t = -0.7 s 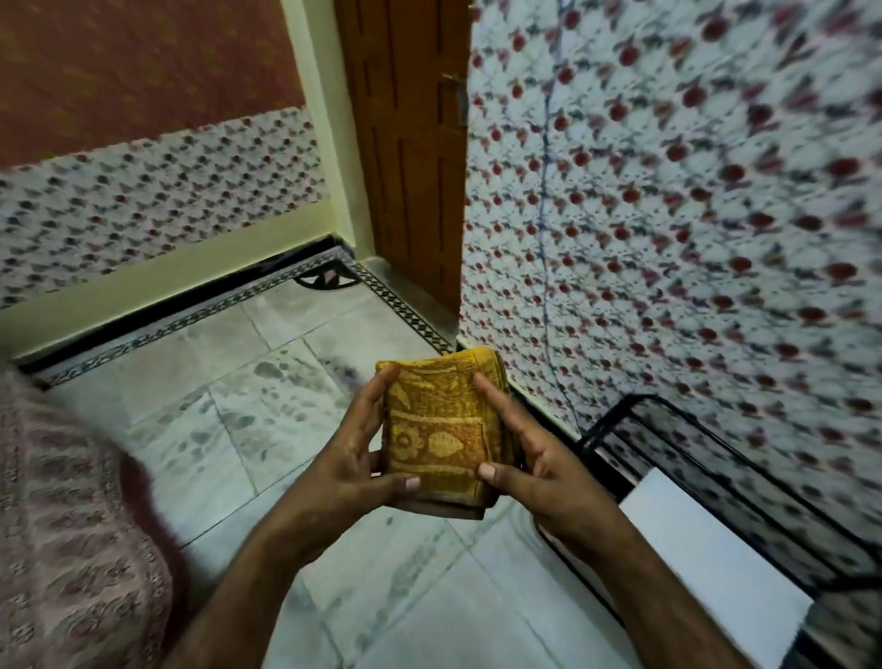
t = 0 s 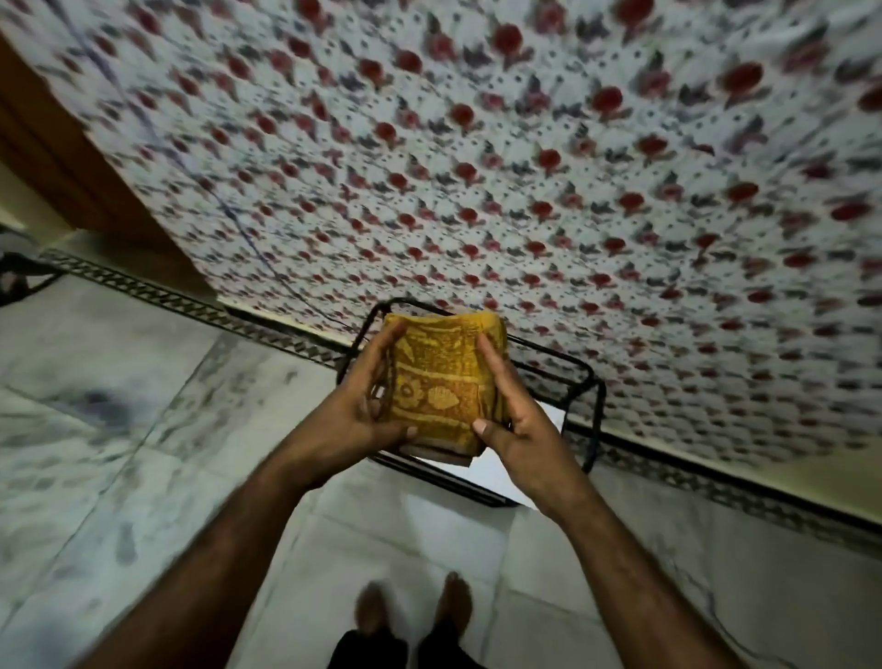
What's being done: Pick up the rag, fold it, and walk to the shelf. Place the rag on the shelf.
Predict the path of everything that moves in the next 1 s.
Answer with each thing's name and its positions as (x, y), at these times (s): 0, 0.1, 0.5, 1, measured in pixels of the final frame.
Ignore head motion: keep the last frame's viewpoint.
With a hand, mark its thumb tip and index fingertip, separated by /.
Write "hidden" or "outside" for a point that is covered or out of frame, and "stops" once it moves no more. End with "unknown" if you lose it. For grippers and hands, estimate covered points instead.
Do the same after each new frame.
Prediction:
folded yellow patterned rag: (441, 383) (474, 382) (527, 407) (520, 432)
left hand: (412, 430)/(406, 325) (444, 420)/(445, 327) (512, 421)/(515, 370) (517, 436)/(511, 404)
right hand: (478, 421)/(479, 335) (506, 420)/(511, 341) (547, 439)/(554, 387) (528, 454)/(545, 419)

